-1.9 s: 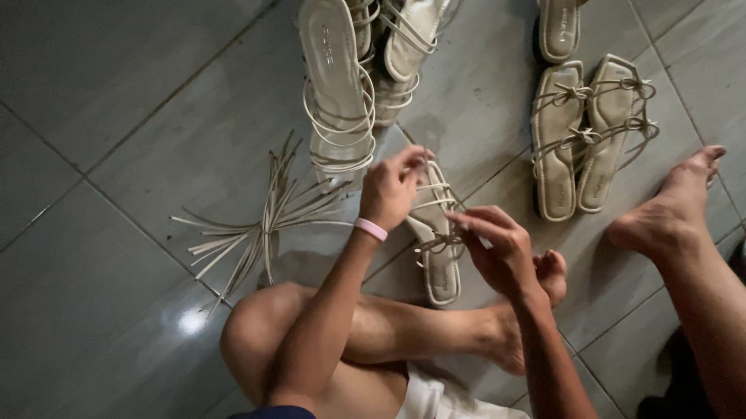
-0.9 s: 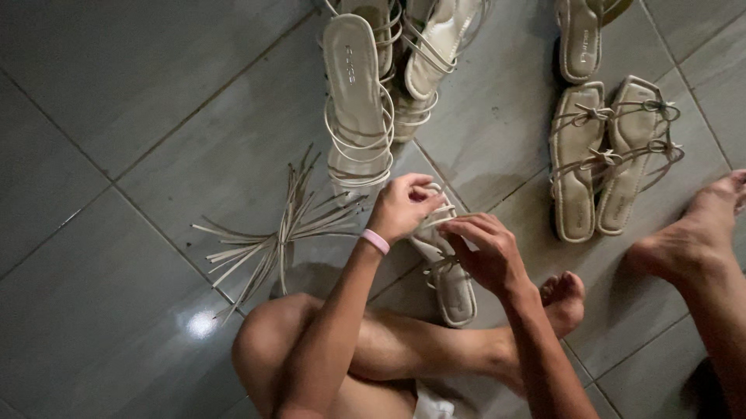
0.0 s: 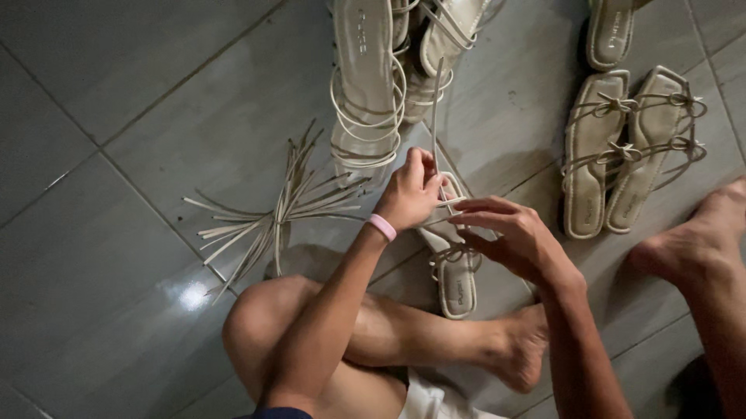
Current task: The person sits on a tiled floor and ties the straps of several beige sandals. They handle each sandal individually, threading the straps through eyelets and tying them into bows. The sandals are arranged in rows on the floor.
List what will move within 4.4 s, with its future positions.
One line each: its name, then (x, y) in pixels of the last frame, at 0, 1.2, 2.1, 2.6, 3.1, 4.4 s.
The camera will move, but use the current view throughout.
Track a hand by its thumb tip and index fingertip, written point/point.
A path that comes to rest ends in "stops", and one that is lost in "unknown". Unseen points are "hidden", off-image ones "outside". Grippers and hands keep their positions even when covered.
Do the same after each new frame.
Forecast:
beige strappy sandal: (451, 244) (449, 241) (445, 236) (439, 232) (455, 244) (466, 247)
thin beige cord: (438, 175) (443, 200) (452, 177) (453, 175) (473, 187) (482, 221)
left hand: (441, 174)/(429, 162) (440, 207)/(443, 186) (453, 214)/(443, 162) (442, 214)/(446, 202) (463, 221)/(466, 213) (459, 222)/(465, 215)
right hand: (466, 240)/(451, 217) (459, 218)/(453, 209) (446, 182)/(449, 163) (453, 174)/(445, 175) (472, 194)/(470, 200) (495, 221)/(481, 220)

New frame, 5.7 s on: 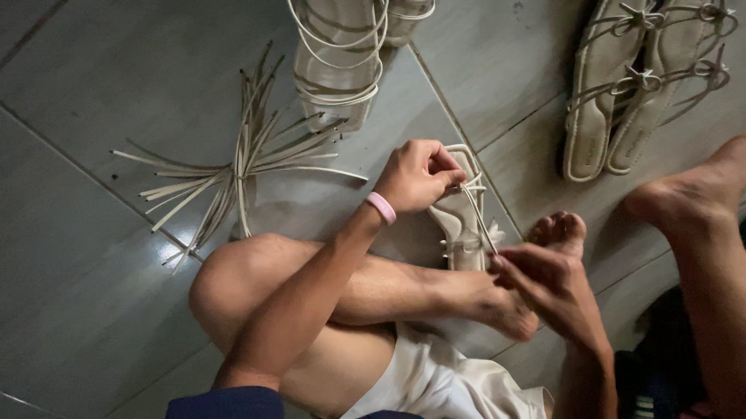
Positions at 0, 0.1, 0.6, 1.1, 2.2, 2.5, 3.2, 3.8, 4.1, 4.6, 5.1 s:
beige strappy sandal: (460, 218) (460, 217) (465, 219) (465, 206) (464, 219) (461, 220) (456, 223) (454, 227) stops
thin beige cord: (473, 205) (475, 206) (467, 202) (464, 199) (466, 199) (474, 196) (479, 205) (461, 207) (456, 211) stops
left hand: (462, 174)/(454, 171) (463, 175)/(456, 173) (465, 186)/(462, 185) (464, 182)/(461, 180) (457, 181)/(457, 181) (456, 181)/(456, 181) (448, 184)/(451, 185) (443, 184)/(447, 184) (443, 186)/(444, 187) (456, 208)/(458, 189) (451, 197)/(457, 191)
right hand: (503, 267)/(503, 252) (511, 286)/(510, 269) (454, 243)/(455, 233) (442, 226)/(431, 212) (471, 188)/(472, 173) (503, 209)/(505, 204) (534, 226)/(551, 203) (466, 220)/(472, 214) (466, 234)/(474, 234) (463, 229)/(468, 224) (467, 236)/(469, 229)

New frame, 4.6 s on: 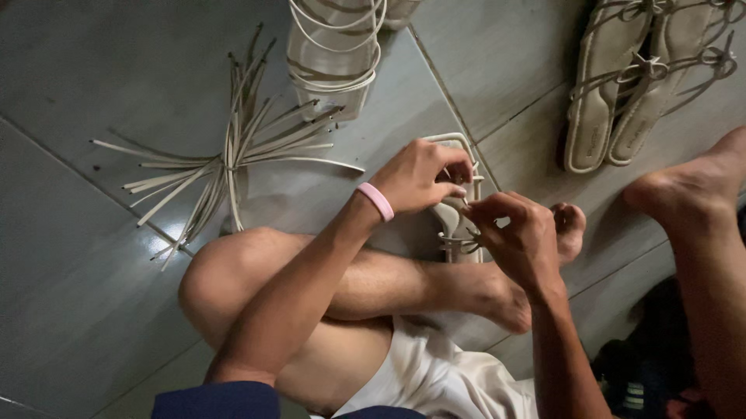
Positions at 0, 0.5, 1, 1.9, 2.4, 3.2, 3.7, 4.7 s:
thin beige cord: (464, 199) (466, 199) (462, 192) (456, 184) (461, 190) (477, 186) (470, 190) (468, 192)
left hand: (464, 194)/(468, 174) (459, 182)/(466, 176) (450, 169)/(449, 163) (449, 163)/(445, 162) (454, 189)/(449, 164) (457, 181)/(451, 169) stops
right hand: (470, 215)/(475, 210) (474, 222)/(475, 215) (474, 210)/(474, 196) (461, 196)/(462, 188) (479, 210)/(482, 200) (554, 190)/(551, 174) (489, 180)/(489, 172) (489, 179)/(482, 172)

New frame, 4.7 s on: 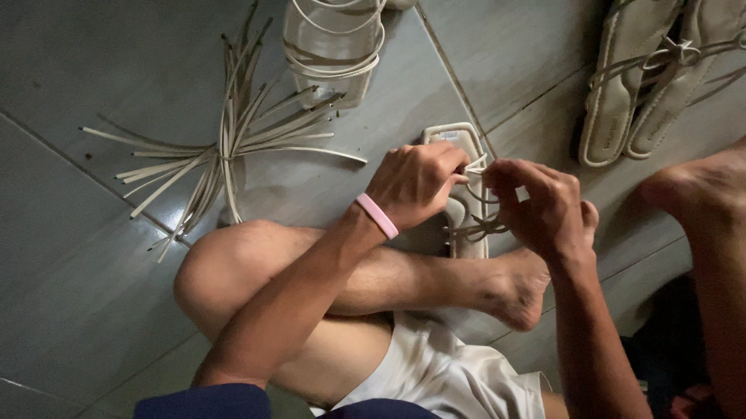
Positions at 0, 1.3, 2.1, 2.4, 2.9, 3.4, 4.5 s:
thin beige cord: (473, 189) (465, 172) (460, 169) (453, 165) (448, 164) (451, 162) (452, 187)
left hand: (461, 177)/(457, 167) (446, 170)/(453, 160) (441, 170)/(461, 148) (443, 175)/(449, 128) (442, 165)/(439, 157) (440, 167)/(438, 163) (433, 188)/(431, 158)
right hand: (497, 176)/(490, 168) (483, 169)/(482, 161) (474, 162)/(471, 158) (468, 162)/(471, 156) (462, 163)/(463, 160) (474, 161)/(474, 148) (478, 196)/(486, 173)

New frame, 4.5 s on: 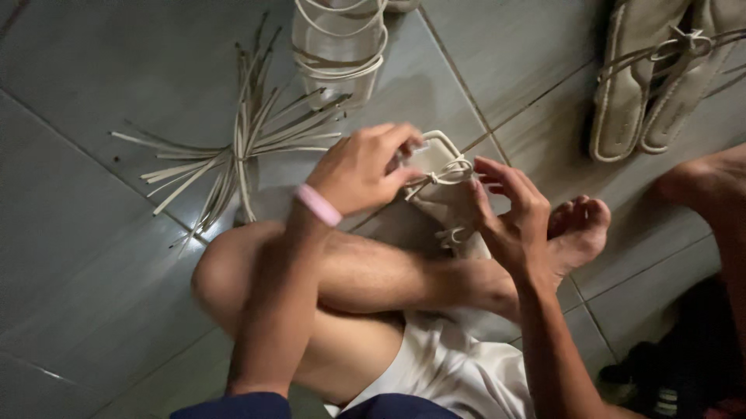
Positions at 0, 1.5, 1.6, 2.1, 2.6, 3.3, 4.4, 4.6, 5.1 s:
beige strappy sandal: (452, 204) (467, 69) (467, 72) (462, 71) (461, 83) (460, 94) (474, 104) (469, 101) (467, 103)
thin beige cord: (443, 176) (450, 151) (451, 153) (450, 155) (449, 158) (450, 162) (452, 166) stops
left hand: (422, 178)/(419, 147) (455, 163)/(433, 117) (455, 162)/(427, 113) (455, 165)/(427, 120) (447, 174)/(444, 136) (446, 170)/(446, 143) (435, 171)/(447, 152) (426, 180)/(438, 162) (420, 184)/(436, 170)
right hand: (473, 183)/(480, 158) (478, 164)/(470, 155) (482, 167)/(471, 160) (498, 180)/(492, 185) (500, 165)/(499, 159) (501, 167)/(501, 157) (492, 171)/(489, 157) (491, 180)/(487, 160) (494, 177)/(491, 161)

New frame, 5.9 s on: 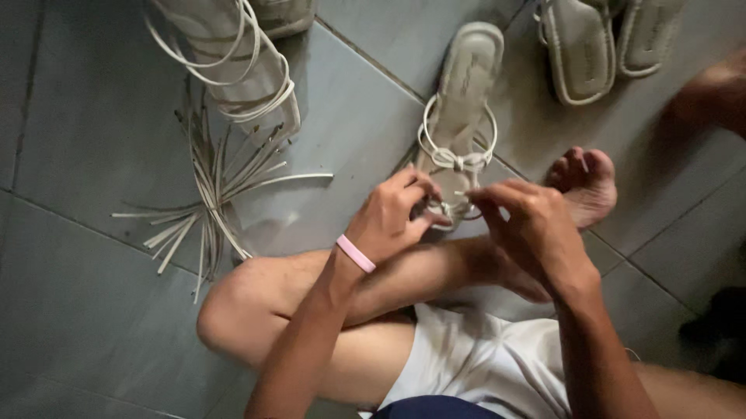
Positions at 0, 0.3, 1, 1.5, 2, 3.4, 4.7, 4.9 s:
beige strappy sandal: (460, 128) (461, 132) (455, 123) (454, 125) (457, 120) (445, 123) (394, 180) (391, 166)
thin beige cord: (449, 209) (452, 210) (445, 207) (447, 206) (443, 206) (430, 209) (363, 161) (360, 137)
left hand: (440, 215)/(436, 197) (430, 212)/(440, 196) (435, 216)/(433, 204) (430, 214)/(436, 204) (441, 219)/(435, 203) (408, 208)/(407, 200) (350, 151)/(348, 140) (349, 129)/(338, 125)
right hand: (481, 204)/(471, 194) (487, 225)/(475, 201) (473, 228)/(467, 203) (472, 215)/(466, 201) (467, 219)/(461, 199) (463, 214)/(448, 195) (443, 151)/(425, 135) (433, 171)/(425, 139)

